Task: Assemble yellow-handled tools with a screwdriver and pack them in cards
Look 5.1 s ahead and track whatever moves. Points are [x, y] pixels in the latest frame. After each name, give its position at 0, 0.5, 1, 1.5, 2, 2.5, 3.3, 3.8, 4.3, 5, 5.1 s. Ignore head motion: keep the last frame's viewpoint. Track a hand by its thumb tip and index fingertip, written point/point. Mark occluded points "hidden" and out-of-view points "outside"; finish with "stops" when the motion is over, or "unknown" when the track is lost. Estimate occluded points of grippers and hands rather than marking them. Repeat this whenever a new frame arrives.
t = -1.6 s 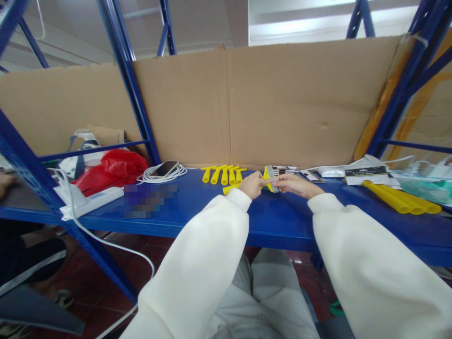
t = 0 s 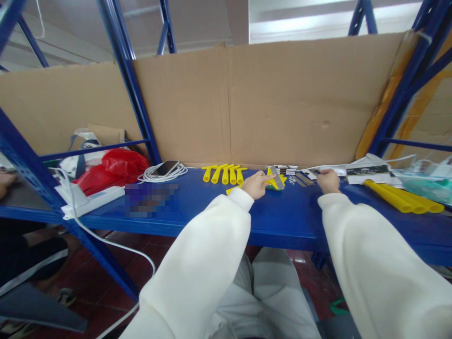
yellow plastic clamp plate: hidden hidden [282, 178] [282, 178] [282, 178] [285, 179] [288, 180] [292, 171] [290, 167] [272, 175] [272, 175]
left hand: [266, 184]/[275, 176] [267, 184]/[274, 177] [266, 183]/[273, 176] [265, 182]/[271, 174] [265, 182]/[272, 174] [265, 181]/[272, 175] [265, 182]/[272, 174] [265, 183]/[272, 173] [266, 185]/[270, 169] stops

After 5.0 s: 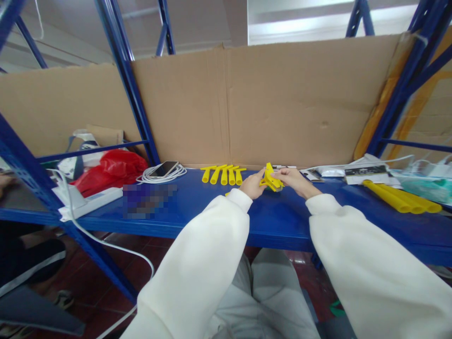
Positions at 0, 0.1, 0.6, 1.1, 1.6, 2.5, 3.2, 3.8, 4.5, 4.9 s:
yellow-handled scraper: [263, 183] [263, 183] [263, 182] [265, 183] [266, 188] [267, 189] [270, 190] [269, 190] [268, 187] [265, 182]
yellow plastic clamp plate: [271, 175] [270, 176] [271, 180] [273, 180] [273, 186] [273, 188] [275, 191] [275, 190] [275, 185] [271, 178]
left hand: [265, 186]/[267, 168] [265, 186]/[267, 167] [265, 186]/[267, 168] [264, 185]/[272, 177] [266, 189]/[272, 183] [266, 192]/[272, 187] [268, 194]/[275, 190] [268, 194]/[275, 189] [267, 189]/[273, 184] [264, 183]/[269, 175]

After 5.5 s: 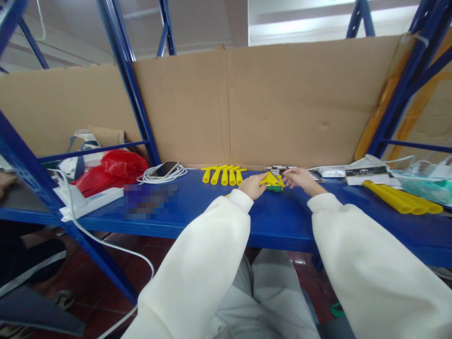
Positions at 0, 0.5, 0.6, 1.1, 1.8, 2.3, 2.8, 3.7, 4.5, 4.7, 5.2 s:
yellow-handled scraper: [263, 182] [248, 183] [250, 186] [252, 190] [252, 190] [253, 190] [254, 191] [253, 188] [249, 190] stops
green and yellow screwdriver: [272, 188] [272, 188] [272, 188] [272, 188] [272, 188] [272, 188] [272, 188] [272, 188] [271, 176] [274, 173] [279, 169]
yellow plastic clamp plate: [270, 179] [250, 162] [255, 168] [259, 173] [260, 174] [260, 173] [262, 173] [261, 169] [250, 173] [250, 174] [251, 176]
left hand: [263, 184]/[268, 173] [254, 172]/[253, 170] [258, 177]/[257, 174] [262, 183]/[262, 179] [263, 182]/[261, 179] [262, 183]/[261, 180] [265, 184]/[264, 181] [266, 181]/[264, 177] [255, 182]/[255, 178] [255, 182]/[255, 178] [255, 184]/[257, 181]
right hand: [284, 177]/[282, 178] [298, 183]/[292, 184] [297, 183]/[293, 186] [293, 184]/[292, 187] [294, 183]/[293, 184] [275, 174]/[275, 177] [268, 177]/[272, 179] [268, 173]/[268, 171] [273, 177]/[274, 176] [273, 171]/[278, 172] [281, 160]/[286, 164]

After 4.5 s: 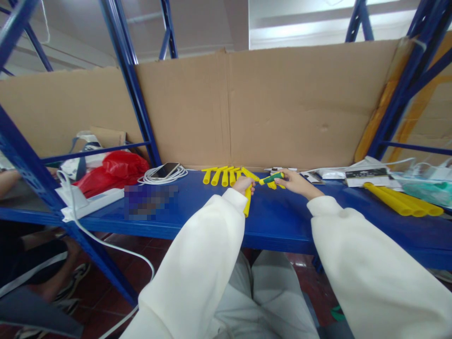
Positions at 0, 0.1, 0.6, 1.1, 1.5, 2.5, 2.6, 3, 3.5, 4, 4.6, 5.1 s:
green and yellow screwdriver: [270, 178] [273, 175] [279, 171] stops
right hand: [273, 179]/[274, 177] [273, 173]/[278, 174] [281, 162]/[286, 166] [282, 162]/[286, 165] [284, 160]/[288, 164] [287, 158]/[291, 163] [286, 159]/[290, 164] [285, 158]/[288, 161] [286, 157]/[288, 164] [286, 156]/[293, 165] [286, 157]/[288, 164] [286, 158]/[292, 162]

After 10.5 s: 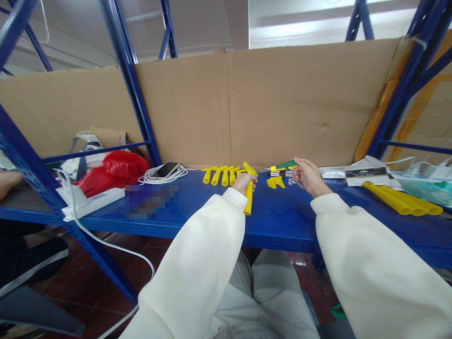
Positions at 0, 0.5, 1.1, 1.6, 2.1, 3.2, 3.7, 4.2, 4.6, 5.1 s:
green and yellow screwdriver: [280, 167] [277, 166] [278, 166] [277, 165] [278, 165] [271, 182] [266, 190] stops
yellow plastic clamp plate: [250, 169] [247, 170] [248, 169] [248, 169] [248, 169] [246, 170] [252, 170] [262, 175] stops
left hand: [257, 178]/[256, 176] [257, 176]/[255, 175] [255, 177]/[255, 175] [257, 176]/[256, 175] [256, 178]/[256, 176] [254, 178]/[254, 174] [256, 180]/[256, 172] [260, 186]/[259, 172] stops
right hand: [291, 155]/[296, 162] [288, 158]/[291, 163] [289, 157]/[291, 161] [288, 158]/[290, 163] [288, 156]/[293, 164] [275, 178]/[279, 180] [273, 192]/[276, 187] [299, 183]/[291, 182] [300, 185]/[292, 184] [299, 187]/[289, 185]

